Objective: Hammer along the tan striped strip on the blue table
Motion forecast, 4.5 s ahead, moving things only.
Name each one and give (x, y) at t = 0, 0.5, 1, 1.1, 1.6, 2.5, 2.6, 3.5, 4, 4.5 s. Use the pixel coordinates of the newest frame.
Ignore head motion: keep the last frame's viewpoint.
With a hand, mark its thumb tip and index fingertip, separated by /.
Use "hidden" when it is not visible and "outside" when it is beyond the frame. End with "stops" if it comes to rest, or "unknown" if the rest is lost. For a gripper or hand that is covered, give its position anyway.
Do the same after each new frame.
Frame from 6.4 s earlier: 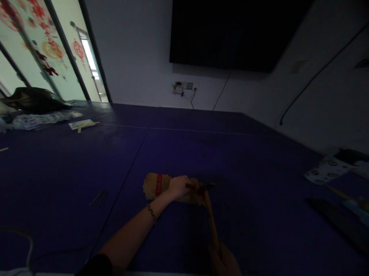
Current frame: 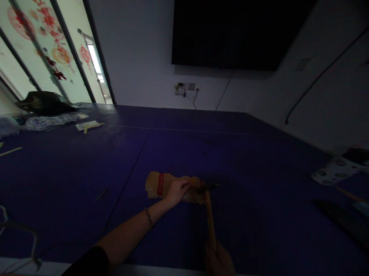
hammer with wooden handle: hidden hidden (207, 208) (202, 209) (204, 210) (201, 210) (202, 209) (205, 208) (215, 211) hidden

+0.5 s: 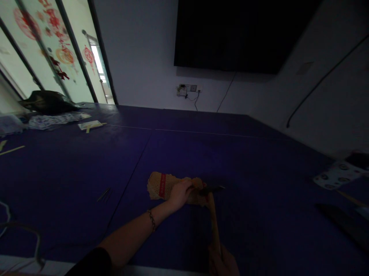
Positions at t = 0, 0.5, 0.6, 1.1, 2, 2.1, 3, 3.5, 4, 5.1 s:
hammer with wooden handle: hidden (209, 209) (204, 211) (206, 212) (203, 211) (204, 211) (207, 210) (217, 213) hidden (210, 208)

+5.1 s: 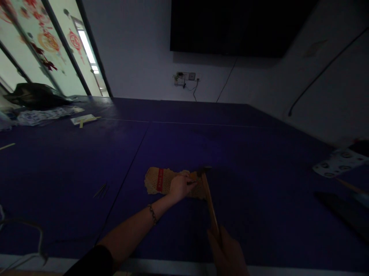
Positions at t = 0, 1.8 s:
hammer with wooden handle: (209, 200) (219, 209)
right hand: (209, 231)/(207, 236) (217, 232)/(216, 238)

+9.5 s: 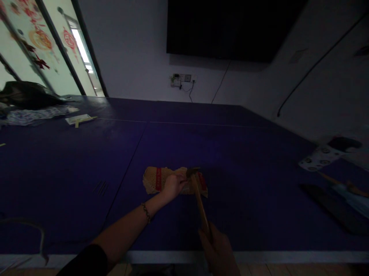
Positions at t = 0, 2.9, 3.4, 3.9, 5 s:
hammer with wooden handle: (199, 200) (207, 205) stops
thin metal nail: hidden hidden hidden (116, 169) (186, 179)
left hand: (186, 182)/(188, 184) (93, 189)/(92, 193) unknown
right hand: (198, 228)/(198, 233) (204, 232)/(202, 233) (205, 232)/(203, 238) stops

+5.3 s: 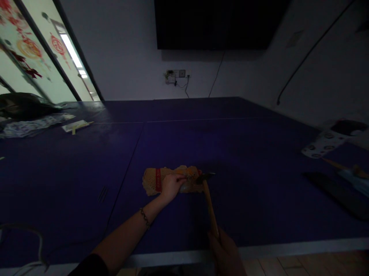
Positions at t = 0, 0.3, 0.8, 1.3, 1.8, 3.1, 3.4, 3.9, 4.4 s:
hammer with wooden handle: (209, 203) (209, 203) (210, 204) (209, 202) (195, 199) (196, 200) (195, 201) (195, 201) (216, 197)
right hand: (208, 230)/(207, 236) (208, 231)/(206, 236) (208, 230)/(206, 236) (209, 230)/(207, 237) (196, 229)/(195, 235) (194, 227)/(195, 235) (194, 228)/(193, 233) (196, 227)/(196, 234) (210, 222)/(211, 229)

